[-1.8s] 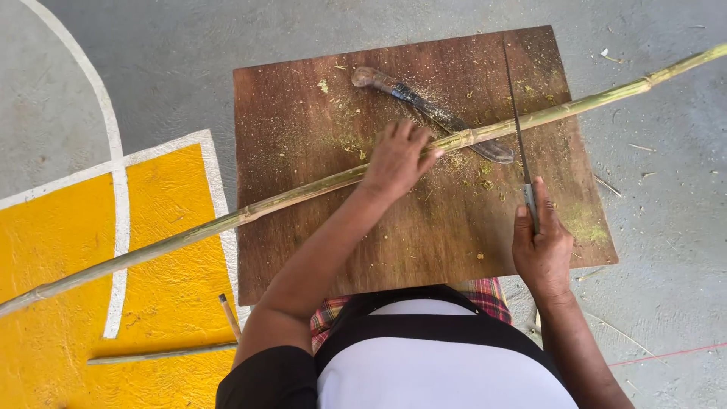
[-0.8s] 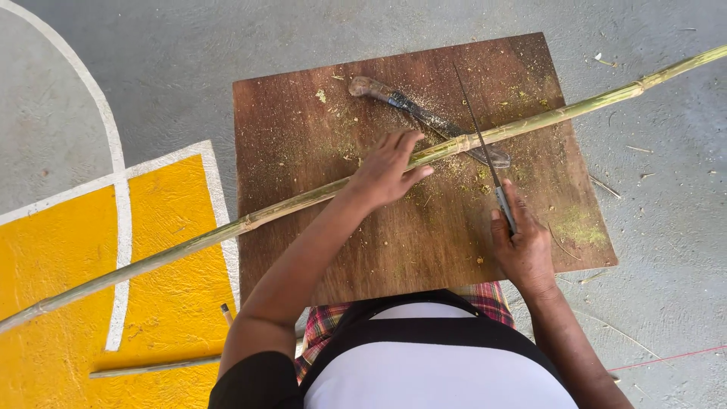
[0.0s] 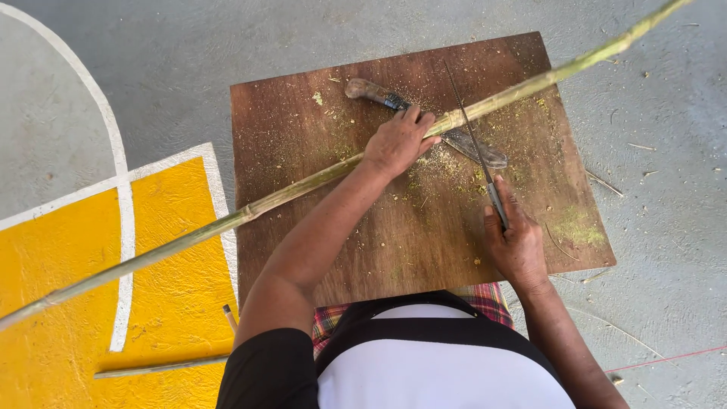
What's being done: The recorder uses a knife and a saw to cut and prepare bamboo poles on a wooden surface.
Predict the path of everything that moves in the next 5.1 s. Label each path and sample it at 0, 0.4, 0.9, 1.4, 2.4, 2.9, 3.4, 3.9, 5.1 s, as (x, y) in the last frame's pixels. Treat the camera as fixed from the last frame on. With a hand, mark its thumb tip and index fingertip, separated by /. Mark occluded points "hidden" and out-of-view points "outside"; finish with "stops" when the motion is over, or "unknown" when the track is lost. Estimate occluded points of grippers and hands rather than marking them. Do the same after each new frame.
small hand saw with silver handle: (478, 151) (486, 140) (494, 49) (492, 60) (508, 68) (519, 71) (489, 109) (471, 138) (463, 131)
left hand: (437, 140)/(425, 119) (436, 143)/(423, 125) (442, 141)/(428, 128) (440, 144)/(424, 130) (406, 160)/(394, 141) (410, 168)/(400, 157) (414, 153)/(396, 142) stops
right hand: (487, 208)/(500, 178) (496, 198)/(500, 169) (477, 99)/(485, 88) (477, 101)/(494, 108) (486, 134)/(502, 114) (480, 145)/(502, 119) (503, 152)/(510, 122) (483, 174)/(485, 148) (475, 164)/(475, 141)

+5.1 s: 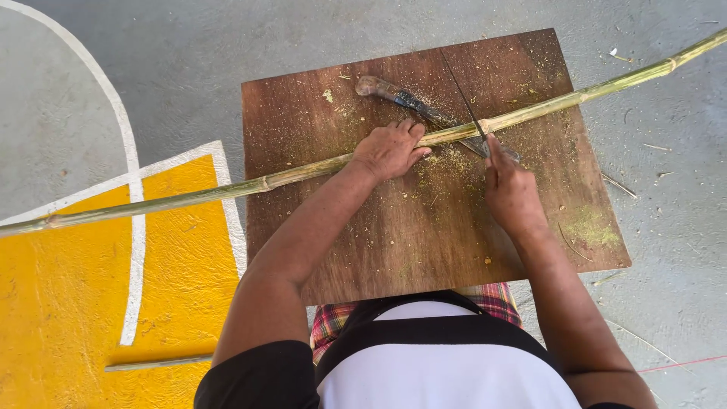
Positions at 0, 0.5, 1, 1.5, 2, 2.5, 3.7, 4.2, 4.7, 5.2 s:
small hand saw with silver handle: (478, 127) (476, 120) (476, 120) (473, 120) (478, 128) (479, 129) (497, 153) (556, 71) (524, 65) (534, 59)
long greenish bamboo pole: (363, 158) (362, 157) (365, 156) (372, 156) (377, 158) (374, 151) (377, 155) (373, 155) (368, 142) (365, 143)
left hand: (427, 150)/(411, 139) (428, 149)/(414, 137) (423, 150)/(410, 139) (422, 148)/(408, 137) (423, 151)/(408, 140) (426, 152)/(407, 142) (431, 159)/(415, 142) (430, 152)/(412, 140) (351, 161)/(347, 130) (289, 164)/(278, 148)
right hand: (491, 161)/(491, 137) (485, 152)/(486, 128) (486, 152)/(488, 123) (484, 156)/(487, 125) (490, 164)/(489, 131) (493, 177)/(494, 142) (507, 200)/(509, 167) (525, 136)/(525, 105) (504, 134)/(514, 107) (508, 139)/(527, 112)

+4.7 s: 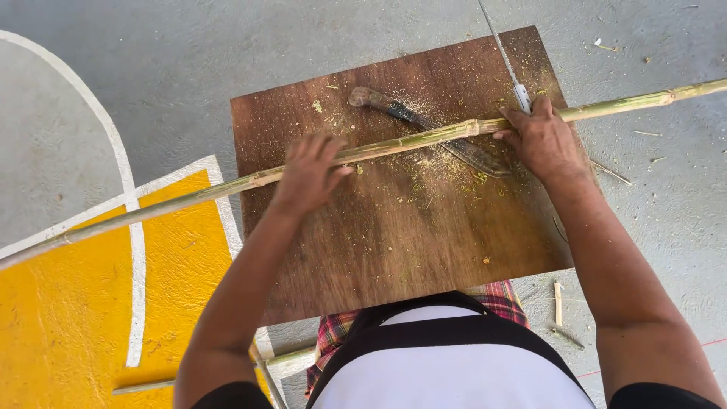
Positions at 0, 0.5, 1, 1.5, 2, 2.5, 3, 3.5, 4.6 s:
small hand saw with silver handle: (510, 70) (520, 64) (599, 49) (502, 78) (610, 42) (597, 53) (592, 59) (605, 56) (481, 209)
long greenish bamboo pole: (363, 152) (361, 153) (376, 188) (381, 198) (368, 197) (365, 187) stops
left hand: (348, 172)/(342, 141) (287, 178)/(276, 162) (301, 215)/(291, 221) (312, 255)/(297, 256) (290, 248)/(279, 240) (285, 235)/(277, 226) (293, 215)/(281, 210) (297, 228)/(277, 210) (105, 252)/(131, 249)
right hand: (496, 137)/(503, 111) (500, 142)/(516, 115) (561, 130)/(580, 101) (493, 122)/(510, 118) (589, 74)/(609, 95) (583, 80)/(603, 102) (581, 91)/(594, 103) (578, 93)/(594, 96) (515, 221)/(508, 201)

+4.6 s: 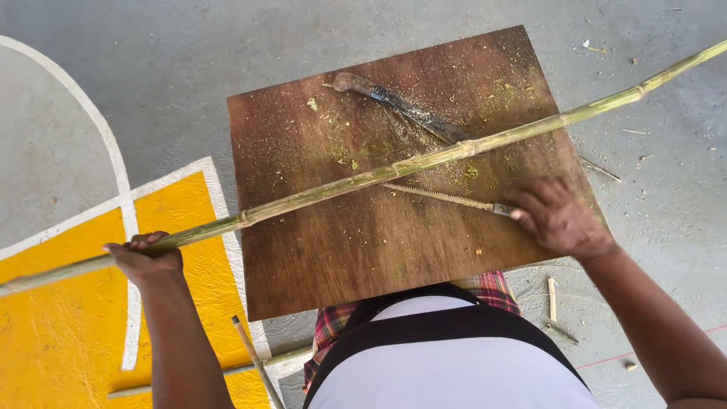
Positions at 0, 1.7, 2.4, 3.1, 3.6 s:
long greenish bamboo pole: (358, 182) (343, 178) (344, 200) (345, 195) (360, 202)
right hand: (511, 215)/(504, 194) (644, 131)/(658, 146) (636, 189)/(656, 194) (655, 133)/(679, 140) (660, 144)/(670, 147)

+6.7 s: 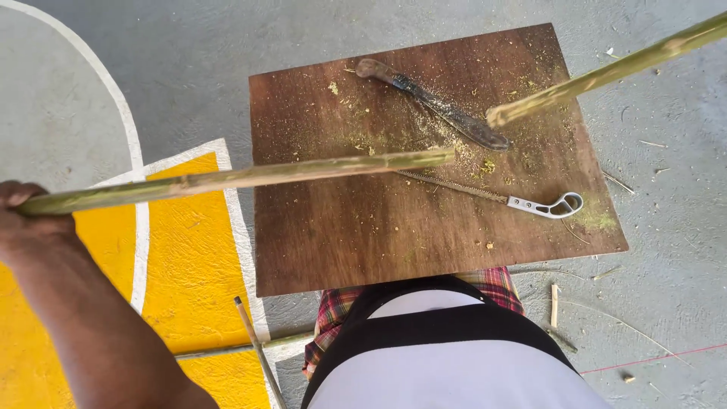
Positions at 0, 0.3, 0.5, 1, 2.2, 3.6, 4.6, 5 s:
long greenish bamboo pole: (187, 185) (243, 200) (299, 196) (317, 197) (310, 189) (322, 192) stops
shorter pale bamboo piece: hidden hidden (466, 96) (394, 175) (441, 148) (432, 141) stops
left hand: outside (66, 205)/(79, 213) (171, 180)/(186, 189) (248, 177)/(269, 162) (319, 202)/(291, 153) (301, 205)/(271, 172) (303, 206)/(273, 164) (306, 208)/(276, 163)

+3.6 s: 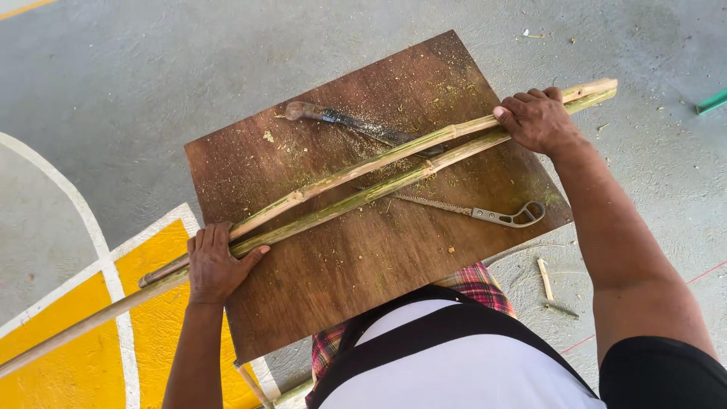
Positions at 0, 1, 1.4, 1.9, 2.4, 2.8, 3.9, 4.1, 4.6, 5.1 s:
long greenish bamboo pole: (284, 233) (284, 233) (284, 234) (283, 232) (284, 232) (284, 229) (290, 184) (296, 185) (295, 192) (293, 204)
shorter pale bamboo piece: (381, 161) (381, 160) (380, 160) (380, 166) (376, 175) (382, 172) (432, 122) (433, 122) (435, 118) (425, 127)
left hand: (267, 250)/(231, 225) (269, 251)/(231, 217) (273, 252)/(234, 214) (274, 249)/(238, 224) (275, 247)/(243, 224) (277, 241)/(249, 216) (346, 182)/(320, 151) (341, 190)/(306, 155) (282, 207)/(250, 178) (253, 227)/(223, 205)
right hand: (498, 108)/(506, 112) (497, 106)/(512, 111) (447, 146)/(453, 125) (391, 193)/(387, 145) (389, 190)/(394, 155) (396, 203)/(401, 150) (478, 101)/(503, 106) (473, 97)/(502, 95) (457, 107)/(485, 99) (556, 79)/(587, 62)

